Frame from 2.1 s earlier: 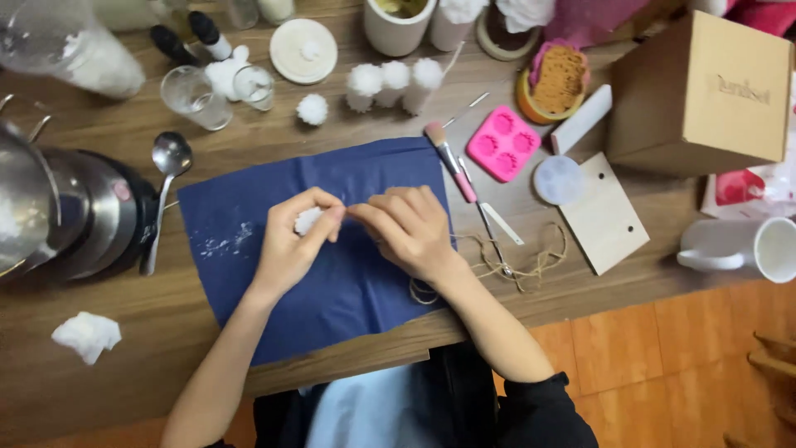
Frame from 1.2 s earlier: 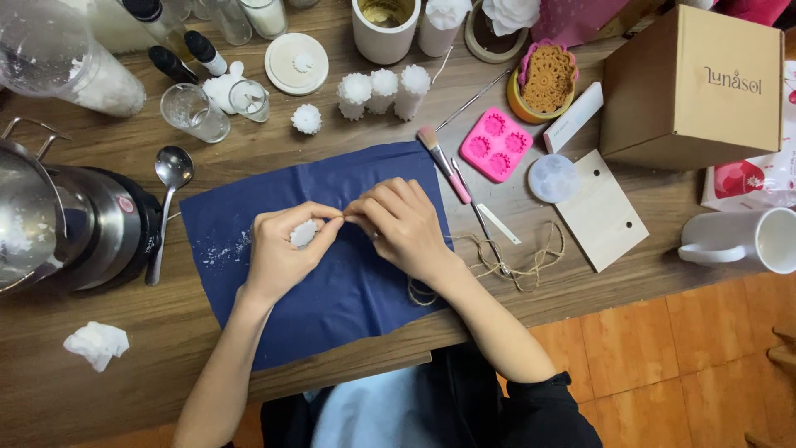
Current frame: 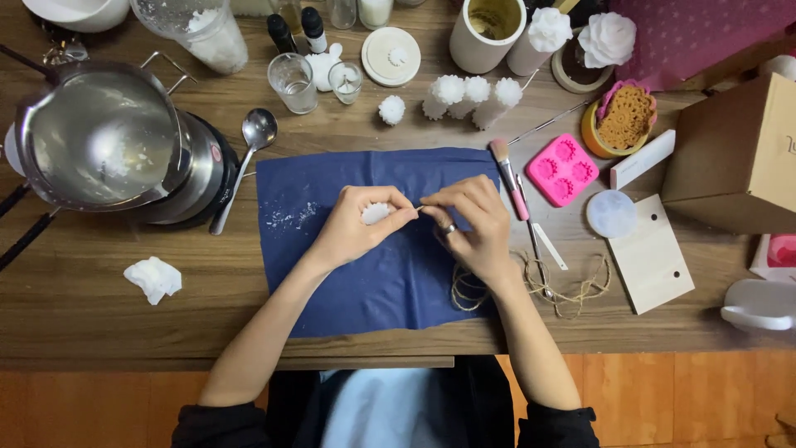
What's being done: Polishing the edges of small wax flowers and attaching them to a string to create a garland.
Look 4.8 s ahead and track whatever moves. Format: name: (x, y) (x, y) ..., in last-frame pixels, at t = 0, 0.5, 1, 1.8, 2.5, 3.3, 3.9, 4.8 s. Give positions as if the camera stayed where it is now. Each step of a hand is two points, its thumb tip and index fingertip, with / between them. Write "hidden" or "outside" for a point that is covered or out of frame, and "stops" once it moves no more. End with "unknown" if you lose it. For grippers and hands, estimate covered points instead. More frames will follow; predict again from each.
jute twine: (473, 294) (472, 292) (459, 273) (453, 275) (476, 285) (474, 283) (471, 280) (468, 273)
left hand: (412, 208)/(415, 218) (415, 214)/(419, 214) (419, 212)/(423, 207) (418, 210)/(423, 215) (410, 197)/(420, 194) (408, 209)/(414, 215) (414, 202)/(422, 204) (421, 210)/(427, 210)

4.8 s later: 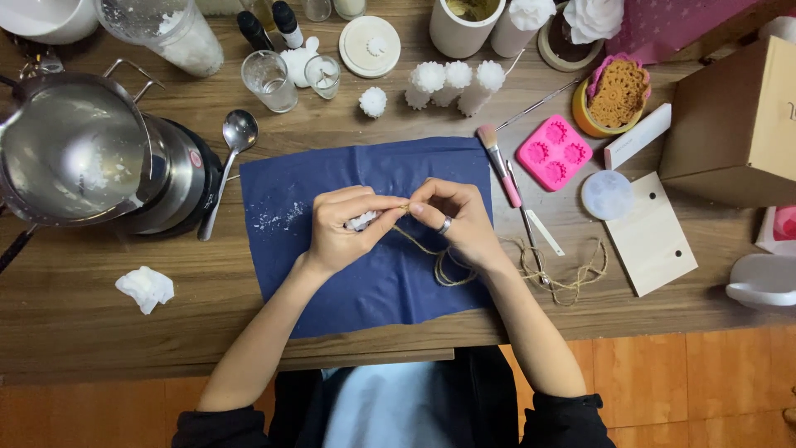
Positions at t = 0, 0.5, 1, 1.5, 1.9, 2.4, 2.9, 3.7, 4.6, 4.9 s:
small white wax flower stack: (361, 220) (348, 205) (344, 204) (355, 209) (357, 212) (374, 221) (371, 219) (376, 224) (363, 216) (368, 221)
left hand: (402, 205)/(407, 205) (381, 189)/(384, 201) (377, 184)/(383, 197) (387, 192)/(391, 203) (394, 196)/(396, 200) (401, 208)/(409, 203) (397, 207)/(401, 207) (402, 213)/(404, 217) (396, 205)/(401, 206) (399, 209)/(405, 211)
right hand: (408, 205)/(409, 211) (447, 170)/(446, 173) (426, 192)/(442, 162) (440, 188)/(441, 198) (444, 183)/(451, 211) (412, 201)/(425, 216) (403, 211)/(409, 206) (412, 204)/(426, 214) (547, 218)/(555, 217) (550, 245)/(561, 244)

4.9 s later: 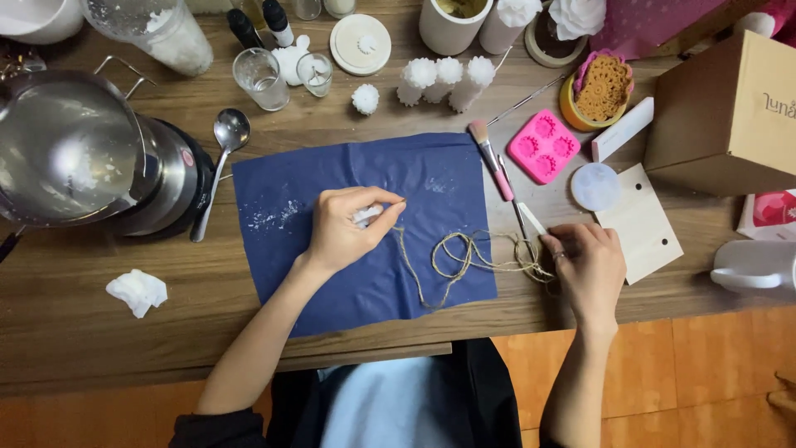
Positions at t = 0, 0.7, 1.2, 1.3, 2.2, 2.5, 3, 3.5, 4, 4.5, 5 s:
small white wax flower stack: (366, 215) (365, 218) (374, 233) (373, 234) (376, 232) (368, 221) (360, 212) (420, 216) (466, 219) stops
jute twine: (454, 258) (455, 258) (440, 263) (437, 263) (441, 263) (447, 261) (467, 250) (474, 258) stops
thin flat metal blade: (536, 223) (577, 229) (430, 230) (421, 233) (437, 232) (452, 229) (490, 205) (543, 196) (495, 205) (490, 208) (488, 215)
left hand: (396, 203)/(403, 204) (398, 207)/(402, 215) (406, 221)/(411, 234) (405, 223)/(410, 236) (414, 224)/(419, 232) (406, 212)/(421, 201) (393, 197)/(401, 193) (483, 206)/(492, 198) (470, 210)/(463, 216) (477, 205)/(471, 214) (477, 209)/(471, 217)
right hand: (543, 236)/(554, 235) (584, 223)/(589, 210) (465, 233)/(448, 236) (456, 241)/(442, 242) (469, 234)/(458, 233) (477, 229)/(468, 233) (494, 208)/(493, 207) (543, 210)/(550, 212) (498, 223)/(502, 223) (498, 229)/(501, 229) (498, 245)/(498, 234)

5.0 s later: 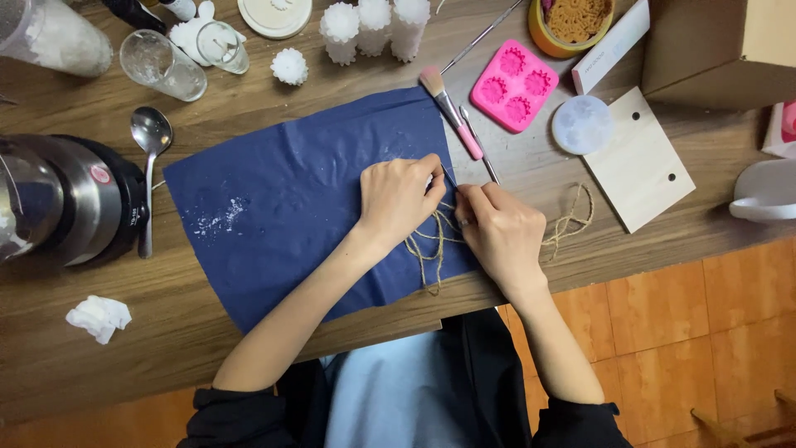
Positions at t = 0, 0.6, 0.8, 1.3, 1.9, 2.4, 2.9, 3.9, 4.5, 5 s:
small white wax flower stack: (429, 183) (429, 184) (428, 184) (428, 181) (428, 181) (426, 183) (403, 221) (371, 235) (355, 222) (347, 217)
jute twine: (440, 227) (441, 227) (441, 228) (442, 228) (441, 227) (442, 226) (449, 232) (416, 247) (427, 234) (408, 240)
thin flat metal blade: (450, 179) (451, 185) (454, 189) (471, 180) (453, 182) (486, 166) (523, 147) stops
left hand: (435, 175)/(429, 184) (433, 177)/(429, 186) (434, 176)/(430, 185) (435, 172)/(432, 183) (437, 176)/(432, 183) (434, 177)/(431, 183) (432, 201)/(434, 207) (391, 212)/(384, 229) (382, 204)/(379, 214) (369, 202)/(368, 208)
right hand: (469, 210)/(465, 199) (473, 217)/(469, 213) (476, 220)/(473, 218) (488, 213)/(485, 203) (474, 213)/(470, 208) (483, 194)/(478, 189) (483, 201)/(471, 189) (427, 209)/(416, 204) (500, 112)/(501, 112) (447, 125)/(448, 127)

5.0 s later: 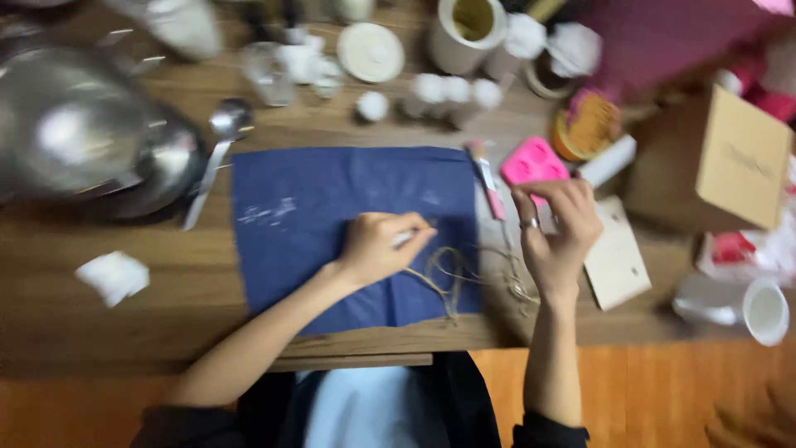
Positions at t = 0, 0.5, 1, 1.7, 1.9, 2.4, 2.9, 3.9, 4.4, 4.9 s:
small white wax flower stack: (403, 238) (406, 227) (413, 229) (401, 223) (398, 221) (388, 216) (389, 222) (396, 230) (399, 233) (374, 205)
jute twine: (453, 269) (447, 277) (426, 279) (440, 260) (438, 259) (447, 261) (466, 263) (469, 278) (466, 277) (496, 273)
left hand: (425, 230)/(423, 235) (424, 218)/(412, 236) (349, 201)/(351, 196) (337, 182)/(340, 163) (415, 192)/(422, 168) (417, 204)/(416, 210) (415, 214)/(422, 218) (413, 220)/(411, 229) (410, 222)/(415, 225) (412, 191)/(415, 204)
right hand: (514, 186)/(517, 187) (184, 303)/(174, 280) (22, 282)/(18, 281) (100, 347)/(136, 323) (383, 189)/(404, 188) (419, 210)/(416, 196) (455, 214)/(456, 184) (442, 212)/(451, 223) (430, 208)/(439, 223) (403, 208)/(412, 184)

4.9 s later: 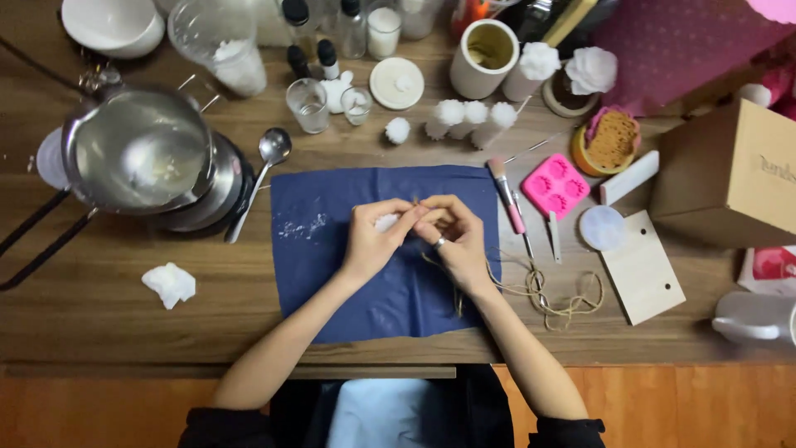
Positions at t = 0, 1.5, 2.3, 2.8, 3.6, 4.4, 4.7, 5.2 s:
jute twine: (504, 286) (506, 286) (508, 285) (505, 282) (505, 280) (517, 279) stops
left hand: (421, 208)/(423, 220) (423, 216)/(425, 214) (426, 218)/(428, 218) (391, 197)/(408, 196) (410, 215)/(424, 206) (419, 214)/(415, 225) (417, 216)/(416, 225) (422, 216)/(422, 242)
right hand: (414, 224)/(422, 201) (424, 219)/(429, 210) (430, 219)/(424, 231) (418, 229)/(418, 238) (410, 237)/(415, 244) (439, 216)/(430, 223) (437, 212)/(431, 217) (439, 217)/(431, 227)

